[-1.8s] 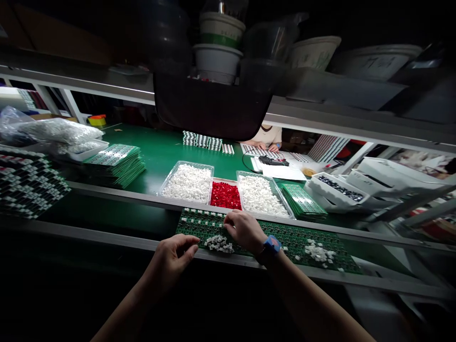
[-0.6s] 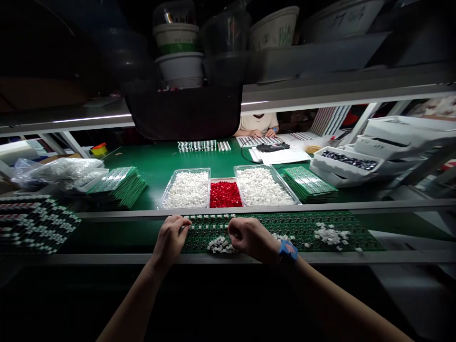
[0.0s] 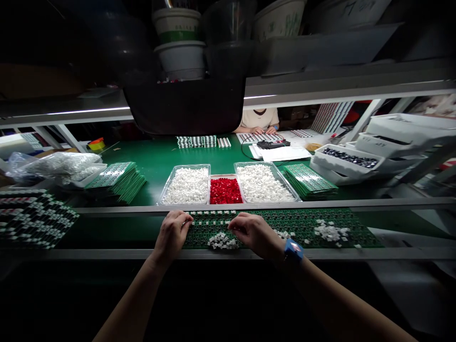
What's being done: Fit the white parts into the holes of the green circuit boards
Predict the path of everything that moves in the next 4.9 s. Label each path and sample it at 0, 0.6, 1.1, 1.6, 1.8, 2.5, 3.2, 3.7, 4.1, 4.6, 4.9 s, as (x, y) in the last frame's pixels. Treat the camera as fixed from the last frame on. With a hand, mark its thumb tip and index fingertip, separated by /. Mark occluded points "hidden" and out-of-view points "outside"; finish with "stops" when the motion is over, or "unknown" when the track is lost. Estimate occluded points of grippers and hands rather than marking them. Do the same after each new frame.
small white connector: (228, 226) (218, 220) (217, 222) hidden hidden hidden hidden hidden hidden hidden hidden
small white connector: hidden hidden (210, 245) (200, 237) (196, 228) (199, 222) hidden hidden hidden hidden hidden
small white connector: hidden hidden hidden hidden hidden (227, 224) (217, 220) (210, 220) stops
small white connector: hidden hidden hidden hidden hidden hidden (205, 243) (198, 244) (195, 243) (199, 245) (198, 246)
left hand: (190, 221)/(193, 222) (204, 244)/(207, 247) (207, 244)/(209, 246) (199, 237)/(202, 237) (197, 229)/(198, 229) (196, 221)/(200, 223) (204, 242)/(206, 243) (196, 245)/(201, 243) (195, 247)/(199, 240) (197, 247)/(201, 244) (197, 248)/(201, 244)
right hand: (234, 230)/(230, 232) (222, 221)/(219, 222) (220, 222)/(218, 224) (226, 235)/(217, 236) (225, 236)/(221, 237) (233, 232)/(227, 232) (223, 222)/(217, 224) (213, 222)/(211, 224) stops

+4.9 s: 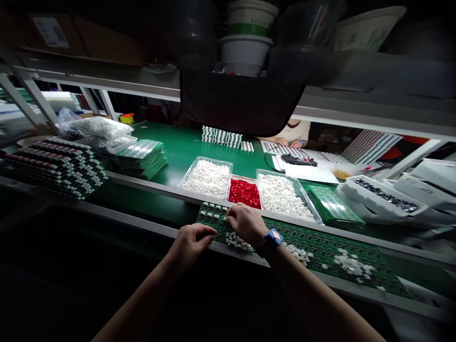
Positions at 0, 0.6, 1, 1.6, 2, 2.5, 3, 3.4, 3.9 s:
small white connector: (215, 236) (214, 235) (214, 234) (214, 236) (217, 218) (222, 213) (230, 219) hidden hidden
left hand: (214, 237)/(217, 235) (214, 236)/(217, 235) (215, 236)/(217, 235) (215, 236)/(216, 235) (216, 218)/(219, 219) (221, 213)/(223, 216) (228, 221)/(231, 221) (229, 231)/(229, 236) (219, 239)/(218, 242)
right hand: (230, 217)/(229, 219) (231, 216)/(230, 219) (231, 216)/(230, 220) (230, 218)/(230, 217) (245, 233)/(239, 234) (245, 234)/(242, 237) (268, 234)/(264, 234) (266, 239)/(260, 238) (262, 237)/(256, 237)

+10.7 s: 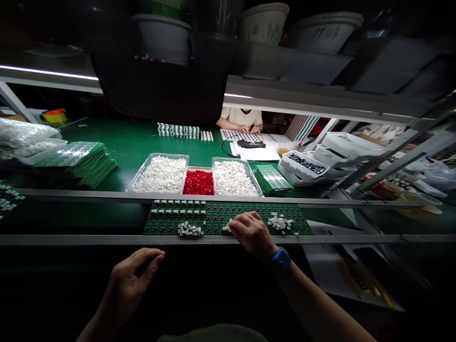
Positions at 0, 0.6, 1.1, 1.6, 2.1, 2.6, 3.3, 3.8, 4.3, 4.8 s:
bunch of white connectors: hidden (198, 232) (204, 232) (229, 224) (235, 226) hidden hidden hidden hidden hidden
small white connector: hidden hidden hidden hidden hidden hidden hidden (168, 221) (159, 240) (152, 248)
left hand: (160, 261)/(161, 257) (172, 231)/(174, 226) (174, 230)/(176, 227) (175, 228)/(176, 227) (170, 228)/(172, 226) (171, 229)/(172, 227) (186, 224)/(190, 225) (170, 222)/(169, 222) (159, 241)/(160, 239) (149, 250)/(154, 243)
right hand: (232, 226)/(230, 227) (195, 239)/(195, 224) (207, 232)/(207, 235) (219, 220)/(217, 217) (195, 233)/(197, 233) (217, 224)/(216, 229) (220, 223)/(218, 225) (200, 234)/(198, 235) (204, 224)/(199, 226) (199, 222)/(197, 225)

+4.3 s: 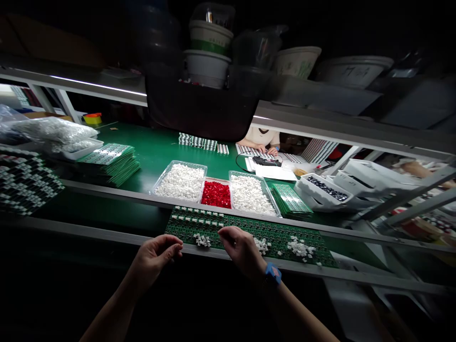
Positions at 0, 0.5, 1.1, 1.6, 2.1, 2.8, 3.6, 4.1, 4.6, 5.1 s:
small white connector: (181, 246) (173, 252) (163, 242) (172, 224) (174, 224) hidden hidden hidden hidden hidden
small white connector: hidden hidden hidden hidden hidden (194, 235) (177, 237) (179, 225) (181, 228) hidden
left hand: (182, 247)/(182, 245) (172, 255)/(175, 248) (163, 244)/(165, 240) (170, 225)/(174, 226) (170, 225)/(173, 229) (193, 234)/(194, 237) (176, 241)/(179, 236) (177, 226)/(180, 228) (180, 228)/(184, 229) (198, 237)/(201, 239)
right hand: (224, 237)/(219, 237) (218, 234)/(215, 236) (209, 238)/(207, 241) (218, 237)/(213, 237) (221, 239)/(216, 239) (211, 232)/(208, 233) (197, 236)/(200, 234) (210, 232)/(205, 233) (218, 238)/(211, 237) (214, 237)/(210, 238)

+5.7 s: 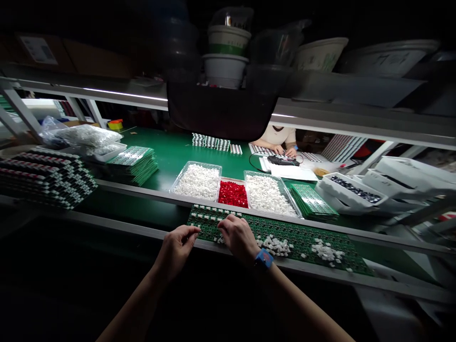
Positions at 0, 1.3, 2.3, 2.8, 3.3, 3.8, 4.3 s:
small white connector: (199, 232) (206, 224) hidden hidden hidden hidden hidden
small white connector: hidden (226, 233) (226, 228) (212, 226) (210, 228) hidden hidden
small white connector: hidden hidden (216, 232) (184, 245) (182, 248) (180, 235) (187, 221)
left hand: (197, 234)/(201, 231) (203, 224)/(206, 228) (214, 232)/(216, 234) (184, 246)/(186, 244) (180, 251)/(184, 248) (182, 237)/(181, 235) (187, 221)/(190, 223)
right hand: (221, 228)/(219, 230) (229, 234)/(225, 234) (229, 231)/(225, 230) (215, 227)/(212, 228) (213, 230)/(211, 231) (234, 244)/(233, 242) (235, 244)/(235, 248)

